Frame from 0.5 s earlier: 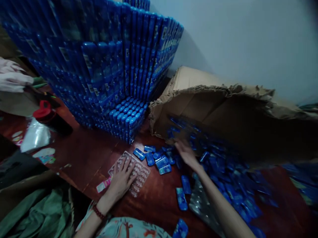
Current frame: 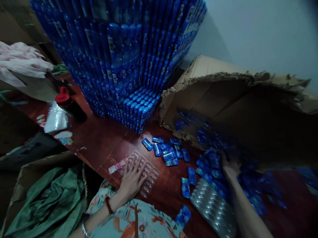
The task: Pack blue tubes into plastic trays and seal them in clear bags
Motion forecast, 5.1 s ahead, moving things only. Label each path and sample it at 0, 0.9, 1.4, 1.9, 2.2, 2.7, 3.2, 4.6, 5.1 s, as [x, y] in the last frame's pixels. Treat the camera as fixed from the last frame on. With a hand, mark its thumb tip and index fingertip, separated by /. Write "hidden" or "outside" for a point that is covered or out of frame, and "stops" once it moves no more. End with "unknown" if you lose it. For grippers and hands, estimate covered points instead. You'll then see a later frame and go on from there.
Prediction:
clear plastic tray: [141, 173] [142, 185] [133, 186] stops
blue tube: hidden hidden hidden hidden [140, 162] [132, 157] [130, 170] [135, 167] [135, 167]
blue tube: hidden hidden hidden hidden hidden hidden hidden [142, 150] [129, 166]
blue tube: hidden hidden hidden hidden hidden hidden hidden [152, 160] [158, 180]
left hand: [144, 175]/[146, 162] [148, 179]/[148, 164] [146, 155]/[153, 150] [150, 159]/[152, 151] [147, 156]/[149, 151] [143, 157]/[145, 151] [137, 172]/[141, 161] [142, 155]/[145, 145] [129, 168]/[131, 162]
right hand: [222, 152]/[228, 150] [161, 141]/[159, 136] [158, 153]/[158, 146] [155, 171]/[153, 166] [157, 172]/[150, 164] [153, 172]/[151, 170] [150, 172]/[150, 170] [160, 159]/[154, 154] [165, 185]/[162, 180]

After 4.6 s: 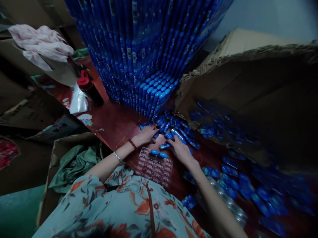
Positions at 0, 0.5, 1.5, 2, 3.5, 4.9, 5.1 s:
blue tube: [156, 136] [150, 141] [152, 149] [150, 146] stops
blue tube: [165, 145] [173, 159] [158, 152] [159, 144] stops
blue tube: hidden hidden [144, 135] [144, 136] [149, 147] stops
blue tube: hidden hidden [170, 138] [168, 134] [158, 149] stops
blue tube: hidden hidden hidden hidden [145, 126] [150, 154] [150, 154]
left hand: [155, 141]/[158, 131] [143, 150]/[145, 145] [149, 155]/[154, 154] [144, 136]/[142, 131] [144, 140]/[147, 134] [147, 158]/[152, 156] [146, 159]/[151, 157]
right hand: [172, 146]/[166, 141] [177, 169]/[174, 165] [163, 161]/[158, 152] [169, 138]/[167, 131] [174, 144]/[168, 136] [162, 160]/[158, 159] [160, 158]/[158, 158]

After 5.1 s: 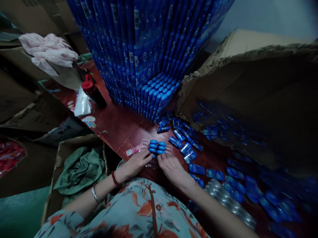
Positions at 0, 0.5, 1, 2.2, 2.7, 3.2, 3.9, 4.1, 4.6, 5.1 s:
blue tube: [153, 155] [147, 154] [152, 154] [151, 148] stops
blue tube: hidden hidden hidden [154, 135] [149, 160] [155, 155] [152, 151] stops
blue tube: hidden [163, 130] [163, 129] [161, 160] [158, 160] [159, 158] [160, 155] stops
blue tube: hidden hidden hidden hidden hidden [161, 121] [167, 116] [166, 119] [164, 127] [140, 155]
blue tube: hidden hidden hidden hidden hidden [175, 142] [178, 141] [185, 148] [163, 164] [161, 160]
left hand: [148, 160]/[153, 159] [143, 156]/[147, 157] [151, 158]/[156, 157] [149, 136]/[154, 133] [144, 163]/[149, 159] [150, 160]/[153, 161] [167, 120]/[169, 118] [166, 122]/[166, 121] [162, 129]/[166, 127] [137, 153]/[135, 150]
right hand: [163, 160]/[160, 160] [161, 159]/[157, 153] [171, 133]/[168, 129] [166, 164]/[160, 159] [160, 162]/[156, 158] [160, 161]/[158, 158] [178, 144]/[179, 141] [186, 151]/[185, 147] [166, 168]/[165, 162] [165, 163]/[166, 159]

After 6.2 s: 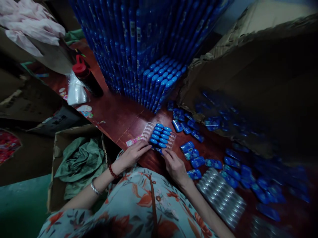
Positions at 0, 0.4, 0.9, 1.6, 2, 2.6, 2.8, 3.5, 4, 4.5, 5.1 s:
blue tube: hidden hidden hidden [185, 124] [186, 121] [143, 122] [145, 119] [151, 122] [150, 119] [149, 117] hidden
blue tube: hidden hidden hidden [189, 128] [196, 129] [183, 133] [181, 135] [176, 134] [176, 132] [176, 132] [173, 131]
left hand: [142, 150]/[153, 146] [149, 154]/[154, 153] [146, 148]/[156, 144] [182, 129]/[180, 129] [180, 125]/[182, 125] [142, 122]/[141, 118] [146, 119]/[144, 115] [150, 120]/[152, 117] [150, 118]/[152, 116] [148, 117]/[151, 114] [147, 123]/[155, 123]
right hand: [166, 156]/[160, 151] [165, 154]/[156, 151] [157, 151]/[155, 148] [185, 128]/[189, 129] [195, 130]/[195, 129] [183, 132]/[181, 130] [183, 132]/[184, 131] [182, 139]/[174, 134] [174, 134]/[172, 132] [174, 135]/[172, 129] [171, 134]/[168, 132]

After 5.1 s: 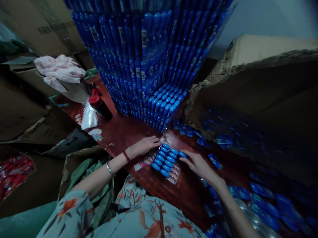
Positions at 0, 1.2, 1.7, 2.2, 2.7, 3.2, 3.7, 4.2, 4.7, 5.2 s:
blue tube: hidden hidden [181, 137] [182, 136] [151, 145] [153, 150] [156, 151] [153, 150] stops
blue tube: hidden hidden [193, 147] [199, 152] [184, 164] [180, 161] stops
blue tube: hidden hidden hidden hidden [198, 135] [198, 135] [198, 135] [198, 135] [197, 135] [190, 142]
blue tube: hidden hidden hidden hidden hidden hidden [204, 157] [201, 152] [235, 156] [215, 154]
left hand: [155, 145]/[162, 145] [169, 141]/[172, 136] [165, 140]/[170, 138] [180, 140]/[188, 133] [149, 146]/[149, 143] [152, 151]/[156, 149] [152, 154]/[159, 153] [152, 154]/[157, 151] [189, 143]/[195, 142] [189, 140]/[191, 139]
right hand: [181, 157]/[177, 154] [171, 127]/[170, 120] [189, 146]/[191, 141] [196, 153]/[201, 149] [189, 168]/[185, 162] [190, 166]/[180, 165] [185, 164]/[182, 160] [202, 157]/[203, 155] [231, 154]/[234, 152] [218, 158]/[219, 151]

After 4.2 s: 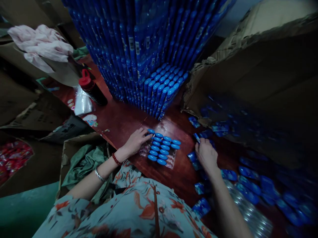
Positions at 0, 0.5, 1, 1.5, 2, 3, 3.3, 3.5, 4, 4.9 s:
blue tube: [194, 122] [195, 122] [187, 128] [142, 141] [147, 143] hidden hidden hidden hidden [146, 142]
blue tube: [197, 138] [230, 142] [211, 140] [176, 154] [172, 152] stops
blue tube: hidden hidden [195, 142] [195, 142] [195, 142] [195, 142] [197, 142] [201, 145] [167, 131] [144, 146]
blue tube: hidden hidden hidden [208, 153] [208, 153] [208, 152] [209, 151] [214, 151] [205, 157] [171, 159]
left hand: [148, 139]/[154, 137] [185, 129]/[192, 128] [186, 126]/[188, 126] [138, 141]/[141, 138] [143, 145]/[149, 143] [157, 140]/[161, 138] [195, 142]/[197, 138] [201, 145]/[203, 142] [165, 131]/[169, 129] [139, 149]/[146, 146]
right hand: [197, 143]/[198, 142] [227, 140]/[230, 139] [213, 143]/[215, 138] [180, 157]/[177, 153] [176, 155]/[172, 156] [209, 149]/[214, 145] [204, 151]/[211, 149] [207, 149]/[214, 147] [204, 157]/[201, 153] [174, 161]/[170, 160]

